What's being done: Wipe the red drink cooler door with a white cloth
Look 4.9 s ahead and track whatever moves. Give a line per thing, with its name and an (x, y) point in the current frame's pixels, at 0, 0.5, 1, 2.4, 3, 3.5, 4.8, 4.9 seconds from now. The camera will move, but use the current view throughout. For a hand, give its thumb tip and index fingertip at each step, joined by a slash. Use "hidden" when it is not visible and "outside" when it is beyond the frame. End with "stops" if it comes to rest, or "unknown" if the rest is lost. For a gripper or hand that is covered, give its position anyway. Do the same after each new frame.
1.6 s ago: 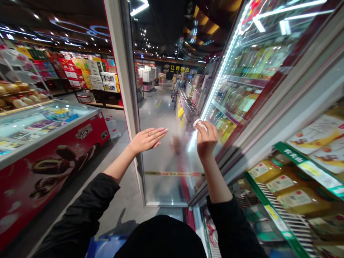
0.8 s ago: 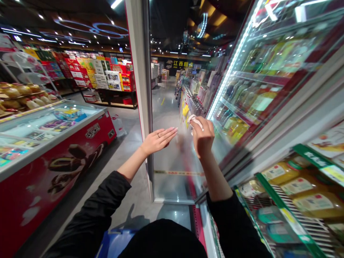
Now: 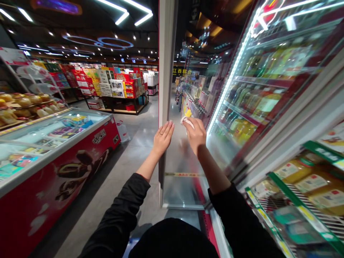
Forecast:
white cloth: (186, 121) (179, 115) (173, 115) (173, 125) (173, 132) (177, 134) (190, 126) (192, 128)
left hand: (168, 134)/(175, 124) (165, 133)/(166, 123) (164, 138)/(166, 129) (164, 140)/(167, 129) (163, 139)/(169, 130) (170, 139)/(168, 128) (179, 143)/(180, 131) (181, 144)/(184, 133)
right hand: (188, 125)/(181, 123) (181, 120)/(175, 118) (176, 119)/(168, 118) (177, 129)/(169, 127) (176, 135)/(169, 133) (181, 136)/(174, 134) (196, 130)/(188, 128) (197, 132)/(189, 130)

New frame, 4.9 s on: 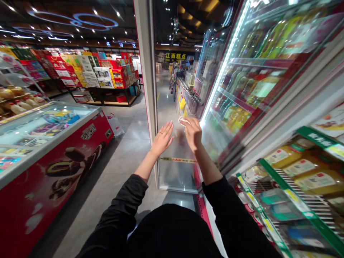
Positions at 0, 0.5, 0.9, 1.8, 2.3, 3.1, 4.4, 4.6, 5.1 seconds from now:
white cloth: (182, 120) (197, 123) (203, 121) (219, 126) (227, 127) (248, 128) (246, 133) (237, 130) (237, 127)
glass drink cooler door: (189, 100) (191, 101) (191, 100) (194, 104) (194, 106) (193, 105) (187, 152) (186, 152) (185, 161)
left hand: (172, 137)/(174, 125) (185, 139)/(189, 127) (192, 140)/(197, 129) (197, 142)/(201, 131) (197, 143)/(201, 131) (194, 142)/(204, 132) (184, 139)/(192, 131) (184, 139)/(192, 133) (173, 145)/(182, 143)
right hand: (188, 124)/(179, 122) (202, 125)/(194, 123) (208, 125)/(199, 123) (225, 131)/(216, 129) (233, 131)/(224, 130) (247, 132)/(244, 130) (237, 136)/(242, 127) (234, 136)/(238, 126) (229, 132)/(233, 121)

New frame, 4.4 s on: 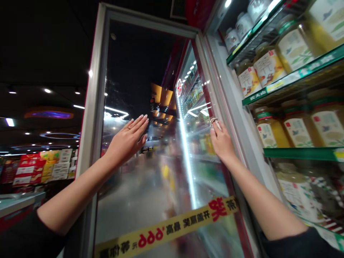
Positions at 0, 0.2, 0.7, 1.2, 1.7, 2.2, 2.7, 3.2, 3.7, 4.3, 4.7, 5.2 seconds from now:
white cloth: (214, 123) (204, 124) (199, 117) (190, 119) (159, 122) (133, 122) (120, 117) (128, 118) (117, 133) (113, 136) (115, 135) (112, 126)
glass drink cooler door: (159, 168) (154, 164) (149, 168) (156, 167) (159, 166) (160, 166) (157, 167) (157, 165) (155, 164) (152, 159) (155, 162) (156, 159)
left hand: (145, 134)/(151, 119) (144, 134)/(151, 119) (124, 131)/(132, 111) (106, 134)/(99, 107) (112, 141)/(111, 116) (116, 143)/(113, 125) (115, 143)/(112, 124) (110, 143)/(110, 124) (110, 142)/(109, 124) (104, 141)/(102, 123) (104, 141)/(102, 122) (104, 148)/(99, 130)
right hand: (210, 129)/(207, 121) (207, 130)/(203, 121) (197, 125)/(194, 115) (192, 127)/(185, 115) (170, 134)/(158, 121) (146, 132)/(133, 122) (128, 128)/(116, 121) (141, 129)/(125, 118) (135, 143)/(114, 134) (131, 144)/(108, 138) (132, 147)/(112, 138) (125, 139)/(108, 129)

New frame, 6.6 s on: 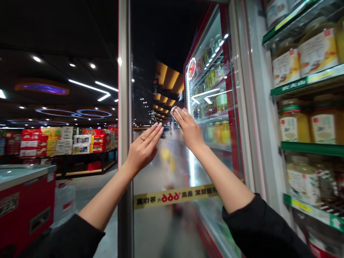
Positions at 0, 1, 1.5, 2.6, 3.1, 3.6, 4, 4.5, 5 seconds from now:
white cloth: (174, 111) (189, 117) (195, 113) (221, 122) (220, 124) (237, 119) (232, 130) (224, 129) (218, 131)
glass drink cooler door: (185, 147) (183, 146) (183, 143) (185, 141) (182, 143) (181, 143) (177, 141) stops
left hand: (152, 143)/(165, 129) (159, 146)/(172, 135) (162, 150)/(178, 144) (166, 152)/(180, 145) (178, 150)/(189, 139) (199, 151)/(203, 142) (197, 152)/(204, 142) (196, 152)/(204, 143) (186, 152)/(200, 143)
right hand: (186, 125)/(171, 112) (201, 130)/(187, 116) (207, 127)/(193, 113) (227, 135)/(217, 121) (229, 139)/(217, 124) (240, 132)/(233, 116) (238, 142)/(229, 126) (233, 145)/(221, 129) (224, 145)/(213, 129)

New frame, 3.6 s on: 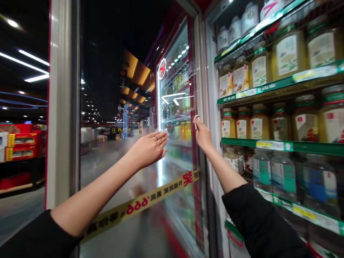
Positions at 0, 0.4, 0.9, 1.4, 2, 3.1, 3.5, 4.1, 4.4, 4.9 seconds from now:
white cloth: (196, 120) (192, 129) (187, 128) (182, 129) (165, 134) (148, 131) (117, 135) (92, 131) (87, 108) (84, 130)
glass drink cooler door: (148, 141) (144, 139) (144, 138) (144, 140) (141, 143) (138, 140) (140, 143) stops
left hand: (165, 148)/(169, 140) (163, 149)/(169, 140) (162, 150)/(169, 140) (153, 150)/(166, 141) (129, 160)/(147, 150) (78, 146)/(92, 115) (78, 154)/(69, 118) (77, 160)/(49, 132) (76, 164)/(49, 135) (73, 176)/(51, 150)
right hand: (198, 131)/(193, 117) (196, 139)/(190, 125) (192, 141)/(184, 128) (186, 141)/(178, 127) (174, 146)/(164, 131) (150, 137)/(141, 126) (121, 141)/(112, 134) (96, 134)/(85, 130) (99, 117)/(84, 111) (94, 137)/(80, 133)

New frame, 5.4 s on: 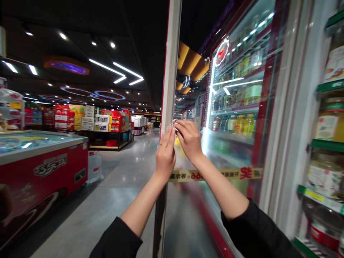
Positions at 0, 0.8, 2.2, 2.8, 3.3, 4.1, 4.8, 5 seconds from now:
white cloth: (175, 125) (182, 123) (207, 132) (212, 138) (210, 141) (224, 132) (220, 141) (233, 131)
glass drink cooler door: (219, 129) (221, 129) (227, 130) (222, 128) (221, 127) (217, 126) stops
left hand: (168, 146)/(174, 128) (167, 147)/(176, 129) (182, 158)/(202, 145) (185, 159)/(204, 150) (187, 158)/(204, 149) (202, 150)/(206, 134) stops
right hand: (178, 129)/(171, 125) (184, 131)/(176, 125) (211, 137)/(205, 132) (215, 142)/(208, 137) (214, 145)/(206, 140) (226, 139)/(219, 134) (225, 144)/(217, 140) (235, 137)/(228, 133)

